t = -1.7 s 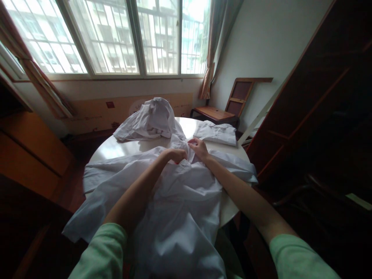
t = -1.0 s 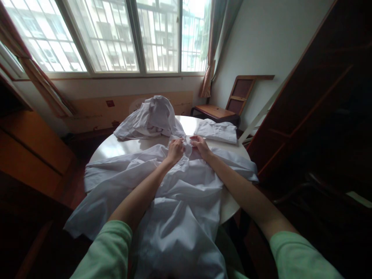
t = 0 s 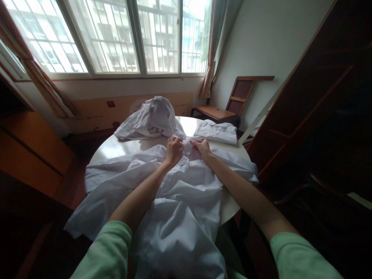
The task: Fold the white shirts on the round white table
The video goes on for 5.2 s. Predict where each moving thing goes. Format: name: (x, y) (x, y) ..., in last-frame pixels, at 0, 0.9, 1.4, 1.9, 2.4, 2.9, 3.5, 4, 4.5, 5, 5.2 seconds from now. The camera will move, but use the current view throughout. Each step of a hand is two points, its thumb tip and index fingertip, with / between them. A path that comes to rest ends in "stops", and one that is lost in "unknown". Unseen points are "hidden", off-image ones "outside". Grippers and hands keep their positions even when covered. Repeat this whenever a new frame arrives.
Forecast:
right hand: (189, 140)/(196, 140) (191, 140)/(197, 135) (188, 141)/(195, 140) (186, 145)/(188, 146) (187, 146)/(185, 144) stops

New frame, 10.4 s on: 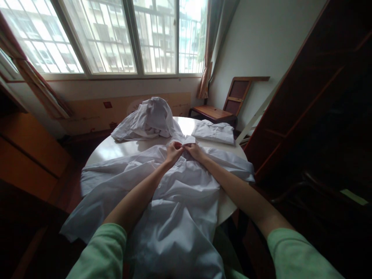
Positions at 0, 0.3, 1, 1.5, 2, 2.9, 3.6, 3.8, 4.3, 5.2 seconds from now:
left hand: (183, 148)/(182, 146) (181, 148)/(180, 147) (181, 147)/(182, 146) (176, 143)/(178, 140) (171, 141)/(170, 144) (172, 140)/(169, 149) (167, 141)/(172, 134) (167, 140)/(164, 139) (162, 139)/(161, 139) (162, 145)/(164, 142)
right hand: (184, 147)/(184, 151) (184, 148)/(187, 150) (186, 147)/(188, 150) (191, 138)/(192, 141) (192, 142)/(195, 142) unknown

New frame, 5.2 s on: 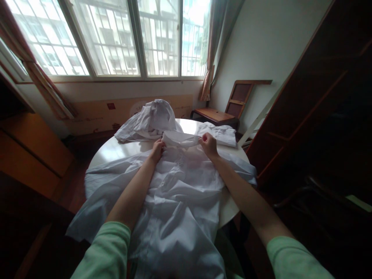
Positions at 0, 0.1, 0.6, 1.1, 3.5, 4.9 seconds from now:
left hand: (165, 146)/(166, 143) (165, 146)/(166, 143) (163, 129)/(165, 131) (168, 140)/(162, 140) (165, 128)/(168, 124) (170, 127)/(173, 131)
right hand: (200, 139)/(203, 141) (199, 139)/(203, 141) (200, 137)/(203, 141) (197, 137)/(199, 141) (207, 131)/(207, 127) (202, 133)/(199, 133)

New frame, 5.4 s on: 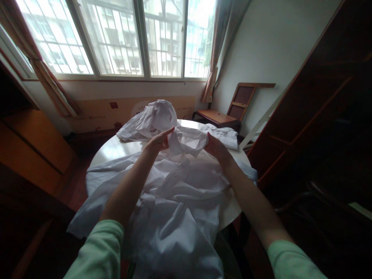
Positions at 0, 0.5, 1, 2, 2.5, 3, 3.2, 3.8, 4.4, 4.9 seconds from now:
right hand: (204, 133)/(201, 133) (208, 132)/(207, 131) (197, 140)/(202, 134) (199, 138)/(199, 140) (201, 136)/(199, 139) (208, 129)/(206, 131) (208, 129)/(207, 130) (210, 127)/(205, 128) (206, 132)/(205, 131) (206, 133)/(207, 131)

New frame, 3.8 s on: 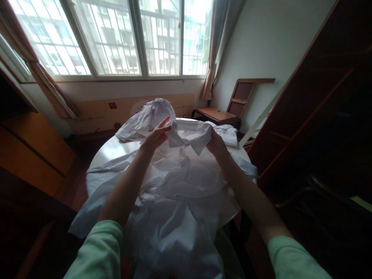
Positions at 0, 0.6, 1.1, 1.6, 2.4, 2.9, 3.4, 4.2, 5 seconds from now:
left hand: (170, 125)/(171, 117) (173, 129)/(168, 128) (172, 129)/(167, 132) (170, 138)/(167, 137) (166, 134)/(167, 134) (165, 137)/(164, 133) (168, 130)/(170, 133) (175, 141)/(175, 139) (185, 142)/(182, 141)
right hand: (208, 124)/(203, 125) (204, 130)/(203, 129) (204, 131)/(206, 129) (204, 132)/(204, 131) (199, 135)/(202, 135) (206, 137)/(206, 136) (204, 135)/(201, 133) (201, 132)/(203, 132) (188, 138)/(191, 141)

